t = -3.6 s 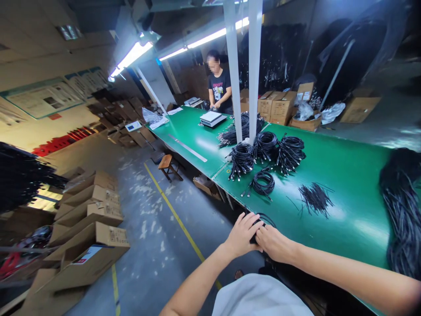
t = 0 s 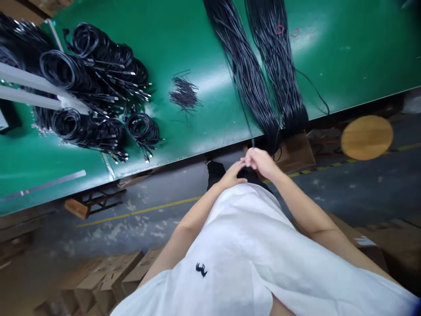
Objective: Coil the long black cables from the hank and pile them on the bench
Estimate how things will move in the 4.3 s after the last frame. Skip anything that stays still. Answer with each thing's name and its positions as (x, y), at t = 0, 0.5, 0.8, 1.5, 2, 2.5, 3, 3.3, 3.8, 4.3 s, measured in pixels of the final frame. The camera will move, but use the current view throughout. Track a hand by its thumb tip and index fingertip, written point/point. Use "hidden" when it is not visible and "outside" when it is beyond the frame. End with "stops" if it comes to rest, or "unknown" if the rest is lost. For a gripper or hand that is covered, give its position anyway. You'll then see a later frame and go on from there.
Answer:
black cable: (252, 143) (346, 125) (220, 166) (190, 213) (207, 237) (201, 221) (147, 261) (160, 248) (211, 232) (195, 220)
left hand: (245, 180)/(246, 168) (275, 186)/(271, 187) (206, 187)/(208, 189) (173, 223)/(179, 217) (203, 237)/(213, 230) (179, 233)/(183, 232) (115, 275)/(119, 282) (146, 245)/(152, 248) (199, 229)/(209, 232) (169, 227)/(174, 232)

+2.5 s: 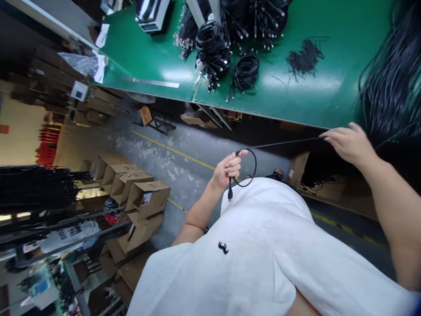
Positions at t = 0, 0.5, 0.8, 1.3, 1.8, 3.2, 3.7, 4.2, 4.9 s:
black cable: (243, 165) (206, 148) (218, 147) (271, 161) (248, 154) (245, 144) (246, 108) (237, 128) (248, 146)
left hand: (233, 152)/(241, 150) (182, 140)/(185, 143) (210, 138)/(218, 140) (266, 150)/(269, 160) (230, 141)/(238, 143) (245, 133)/(250, 138) (227, 101)/(231, 112) (238, 115)/(241, 124) (226, 133)/(234, 137)
right hand: (327, 134)/(322, 133) (344, 149)/(343, 156) unknown

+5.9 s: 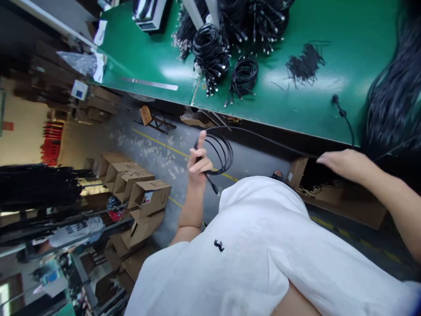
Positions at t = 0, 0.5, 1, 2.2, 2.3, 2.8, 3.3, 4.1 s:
black cable: (216, 154) (259, 175) (226, 158) (241, 166) (239, 167) (237, 180) (232, 157) (251, 127)
left hand: (196, 145)/(203, 141) (243, 172)/(249, 180) (222, 147)/(229, 146) (238, 164)/(237, 172) (235, 161)/(235, 171) (228, 174)/(229, 182) (225, 152)/(227, 156) (254, 123)/(255, 135)
right hand: (317, 156)/(321, 163) (298, 142)/(301, 146) (298, 171)/(296, 169) (243, 161)/(250, 164) (243, 160)/(252, 166) (240, 166)/(237, 167) (238, 154)/(242, 159) (312, 80)/(312, 81)

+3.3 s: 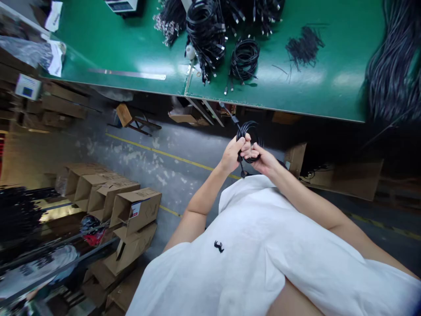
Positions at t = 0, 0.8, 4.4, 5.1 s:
black cable: (249, 142) (279, 82) (258, 90) (264, 97)
left hand: (247, 135)/(249, 140) (269, 103)/(269, 118) (267, 92)/(267, 92) (272, 96)/(271, 92)
right hand: (252, 140)/(257, 146) (310, 65)/(310, 66) unknown

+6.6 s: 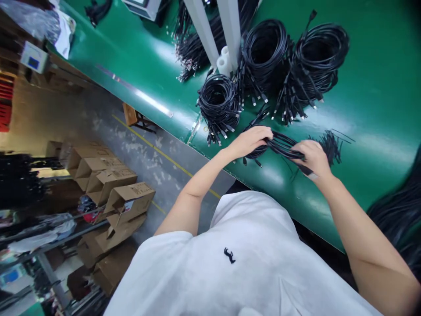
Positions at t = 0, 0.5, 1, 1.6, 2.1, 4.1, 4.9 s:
black cable: (282, 145) (277, 133) (256, 137) stops
black cable: hidden hidden hidden hidden (341, 253) (266, 268) (252, 300)
left hand: (267, 143)/(272, 142) (251, 130)/(257, 133) (244, 141)/(247, 139) (270, 201)/(272, 201) (277, 238)/(278, 236) (245, 259)/(246, 260) (246, 311)/(252, 301)
right hand: (287, 155)/(287, 155) (278, 148)/(269, 147) (252, 155)/(246, 150) (312, 239)/(309, 243) (328, 253)/(328, 252) (318, 265)/(320, 249) (264, 279)/(262, 270)

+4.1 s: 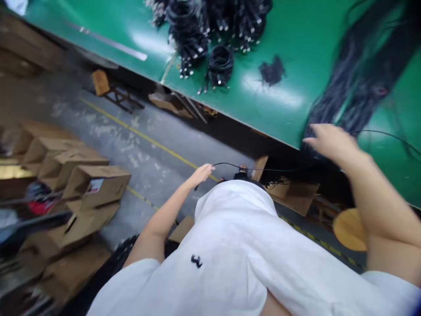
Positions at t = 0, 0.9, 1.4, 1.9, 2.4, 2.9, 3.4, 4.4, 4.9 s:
black cable: (234, 166) (218, 176) (182, 165) (187, 167) (210, 172) (187, 166) (227, 166) (186, 143) (199, 163)
left hand: (215, 166)/(217, 170) (210, 173)/(218, 176) (165, 158)/(169, 150) (173, 159)/(177, 157) (208, 168)/(214, 175) (170, 158)/(175, 152) (227, 166)/(229, 172) (145, 131)/(162, 132) (200, 154)/(204, 156)
right hand: (271, 141)/(271, 130) (226, 151)/(226, 152) (253, 160)/(251, 161) unknown

